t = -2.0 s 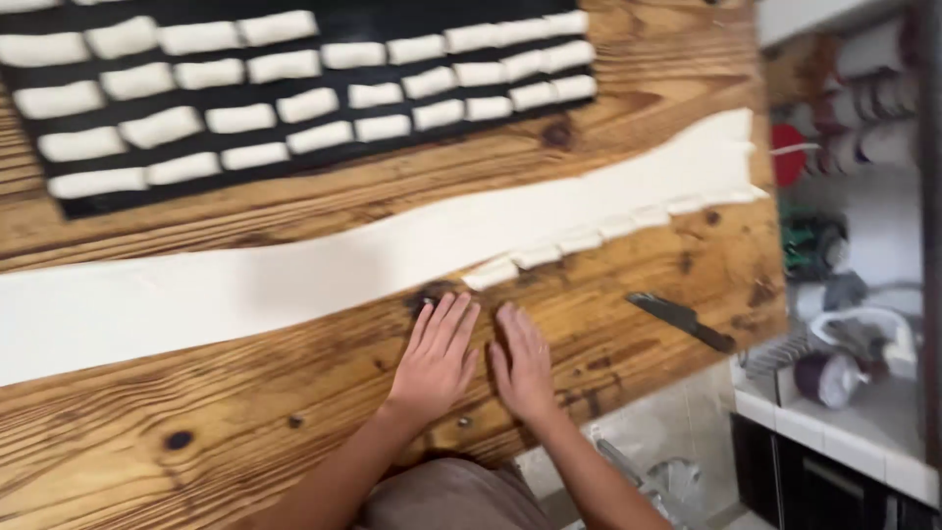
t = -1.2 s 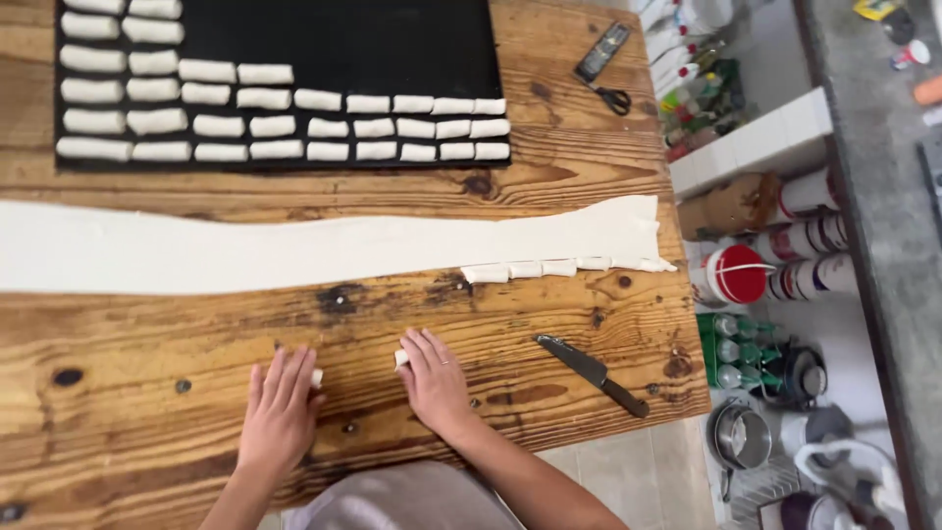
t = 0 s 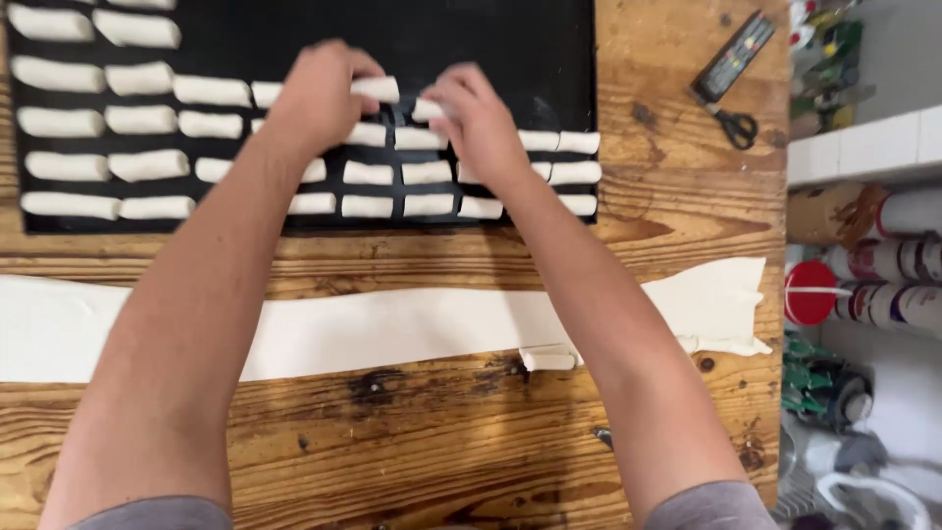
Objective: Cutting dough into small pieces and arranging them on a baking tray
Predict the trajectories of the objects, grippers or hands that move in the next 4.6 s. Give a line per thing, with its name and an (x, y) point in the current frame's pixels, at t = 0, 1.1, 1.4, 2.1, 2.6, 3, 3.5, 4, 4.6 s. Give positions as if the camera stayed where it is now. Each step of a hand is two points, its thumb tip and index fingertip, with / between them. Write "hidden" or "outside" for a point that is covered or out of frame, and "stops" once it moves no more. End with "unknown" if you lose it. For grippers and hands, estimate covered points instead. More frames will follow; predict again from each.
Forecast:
small dough roll: (548, 359) (548, 360) (508, 337) (446, 360) (389, 382) (499, 106) (496, 114) (485, 118) (485, 118)
small dough roll: hidden (597, 361) (545, 371) (547, 369) (549, 368) (549, 115) (530, 116) stops
left hand: (375, 106)/(384, 83) (577, 420)/(573, 370) (527, 369)/(534, 351) (427, 433)/(419, 388) (398, 383)/(398, 355) (492, 117)/(507, 96) (473, 124)/(498, 94) (402, 466)/(419, 451) (365, 476)/(356, 456)
right hand: (437, 118)/(424, 98) (591, 407)/(607, 367) (561, 379)/(559, 362) (510, 443)/(508, 401) (561, 371)/(543, 369) (554, 125)/(552, 107) (547, 106)/(551, 69) (633, 395)/(654, 356) (482, 459)/(475, 398)

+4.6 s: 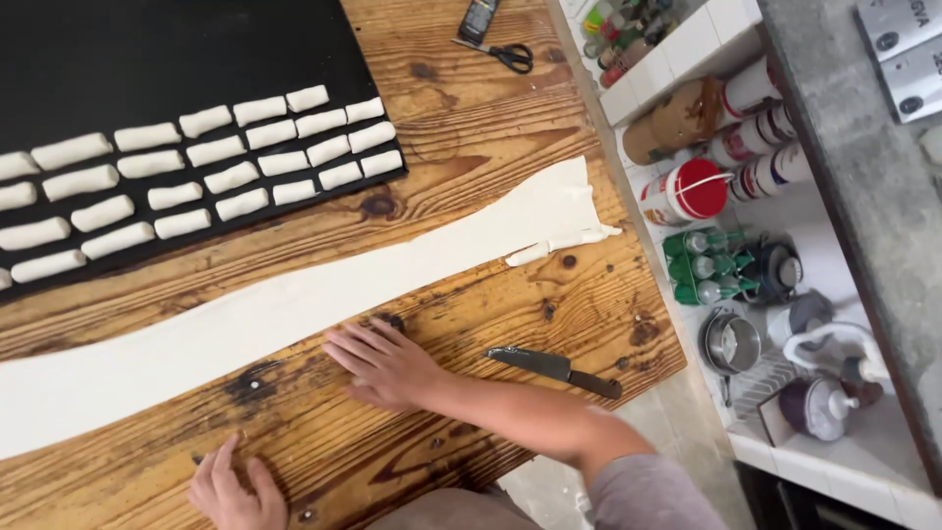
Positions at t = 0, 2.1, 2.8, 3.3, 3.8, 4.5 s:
small dough roll: (527, 255) (521, 249) (334, 428) hidden hidden outside
small dough roll: (567, 240) (559, 239) (379, 411) (413, 428) (406, 426) (46, 130)
left hand: (249, 456)/(230, 438) (269, 441)/(259, 423) (343, 443)/(337, 424) (291, 496)/(286, 473) (268, 477)/(252, 443) outside
right hand: (343, 393)/(323, 344) (522, 256)/(524, 234) (382, 415)/(375, 408) (410, 438)/(401, 419) (402, 436)/(387, 400) (62, 139)/(36, 120)

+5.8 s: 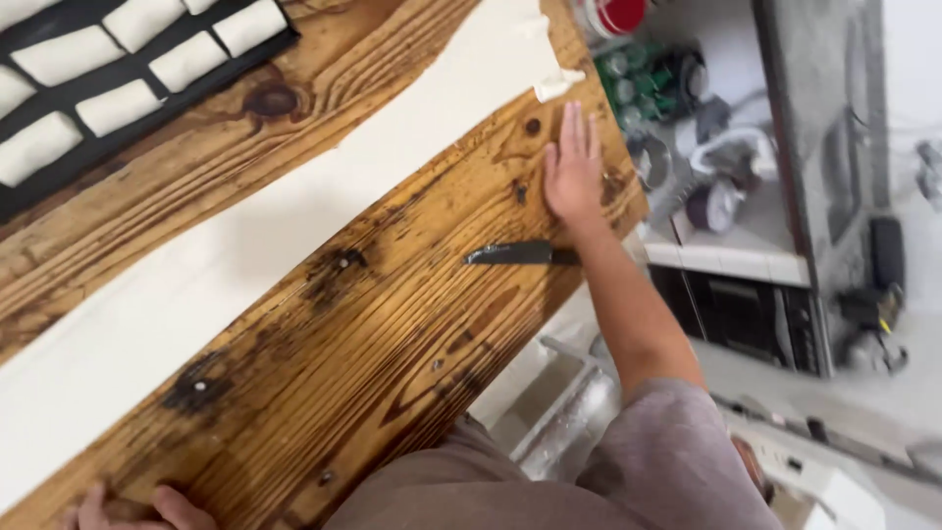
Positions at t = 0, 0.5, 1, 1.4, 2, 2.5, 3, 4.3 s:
long dough strip: (191, 287) (191, 287) (191, 287) (191, 287) (191, 287) (191, 287) (157, 293) (173, 305)
small dough roll: (551, 88) (450, 225) (409, 296) (374, 355) outside outside stops
right hand: (544, 142)/(561, 105) (470, 236)/(464, 236) (320, 289)/(319, 224) (364, 389)/(358, 348) outside outside outside outside

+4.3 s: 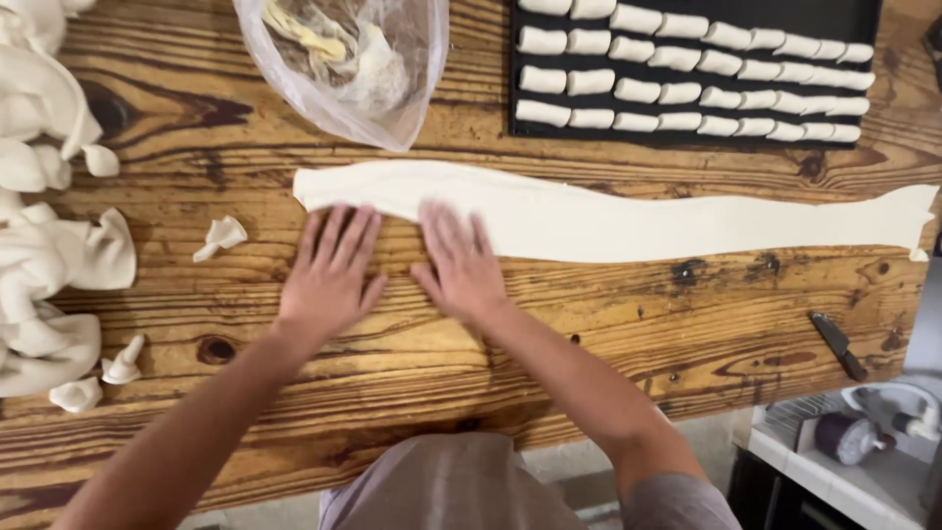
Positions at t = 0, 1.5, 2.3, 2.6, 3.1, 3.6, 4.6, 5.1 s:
long dough strip: (618, 228) (633, 227) (642, 230) (633, 213) (639, 206) (633, 196) (683, 204) (682, 206)
left hand: (388, 274)/(383, 217) (398, 249)/(389, 191) (555, 262)/(571, 217) (609, 270)/(624, 225) (666, 255)/(689, 212) (724, 245)/(740, 202) (780, 241)/(801, 203) (766, 236)/(783, 204)
right hand: (410, 268)/(420, 211) (504, 262)/(516, 213) (575, 259)/(590, 216) (630, 233)/(644, 194) (668, 254)/(672, 213) (745, 186)/(768, 149) (778, 237)/(788, 201) (780, 290)/(798, 258)

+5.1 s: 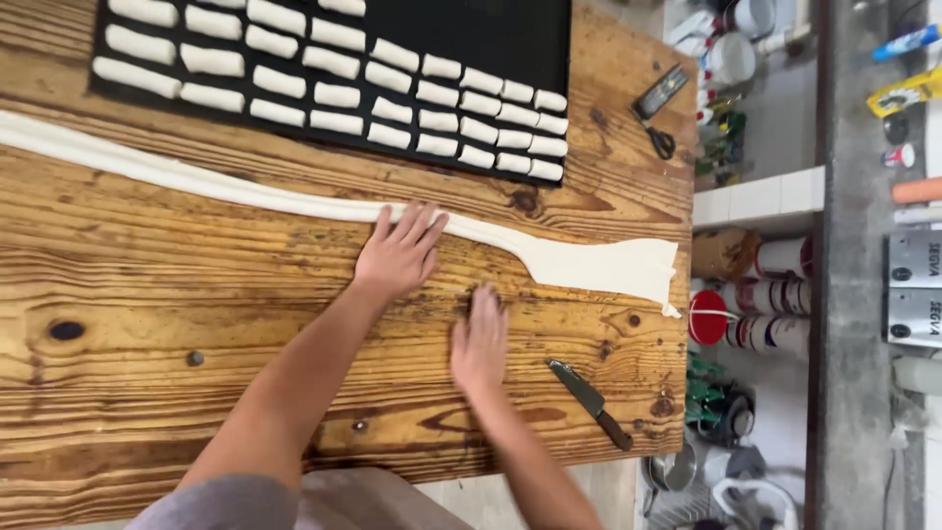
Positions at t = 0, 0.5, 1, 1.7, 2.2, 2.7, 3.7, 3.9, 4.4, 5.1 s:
long dough strip: (324, 208) (376, 217) (392, 210) (413, 228) (422, 234) (374, 233) (329, 196) (329, 185) (339, 170) (313, 227)
thin dough scrap: (670, 311) (670, 311) (670, 311) (670, 311) (670, 311) (670, 311) (668, 294) (663, 311) (621, 313) (451, 376)
left hand: (434, 254)/(444, 218) (416, 297)/(414, 248) (434, 256)/(442, 214) (525, 272)/(534, 238) (574, 265)/(584, 227) (599, 274)/(609, 236) (615, 279)/(621, 242) (610, 294)/(612, 256) (533, 364)/(544, 355) (377, 357)/(404, 358)
right hand: (461, 319)/(480, 284) (411, 334)/(435, 292) (509, 252)/(516, 216) (556, 268)/(567, 226) (608, 244)/(629, 214) (628, 259)/(640, 227) (670, 297)/(687, 284) (659, 327)/(672, 309) (616, 326)/(634, 311) (502, 404)/(525, 366)

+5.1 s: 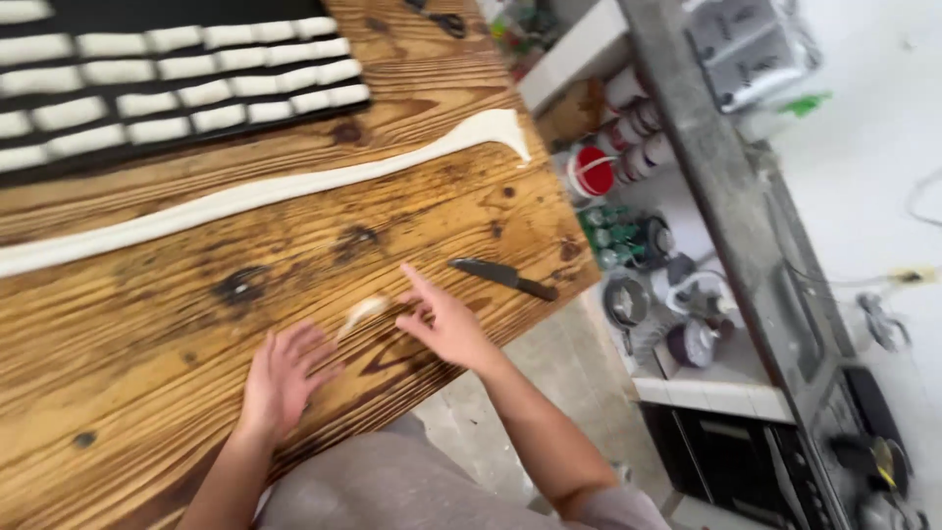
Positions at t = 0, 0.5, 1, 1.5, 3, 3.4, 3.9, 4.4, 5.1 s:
kitchen knife: (503, 277) (505, 275) (288, 268) outside (77, 227) (240, 190) (373, 157) (497, 126) (388, 290)
thin dough scrap: (361, 312) outside outside stops
left hand: (275, 331)/(308, 321) outside outside outside outside outside (349, 222)/(326, 188) (398, 190)/(385, 153) (216, 260)/(194, 216)
right hand: (410, 305)/(414, 264) (524, 295)/(531, 272) unknown

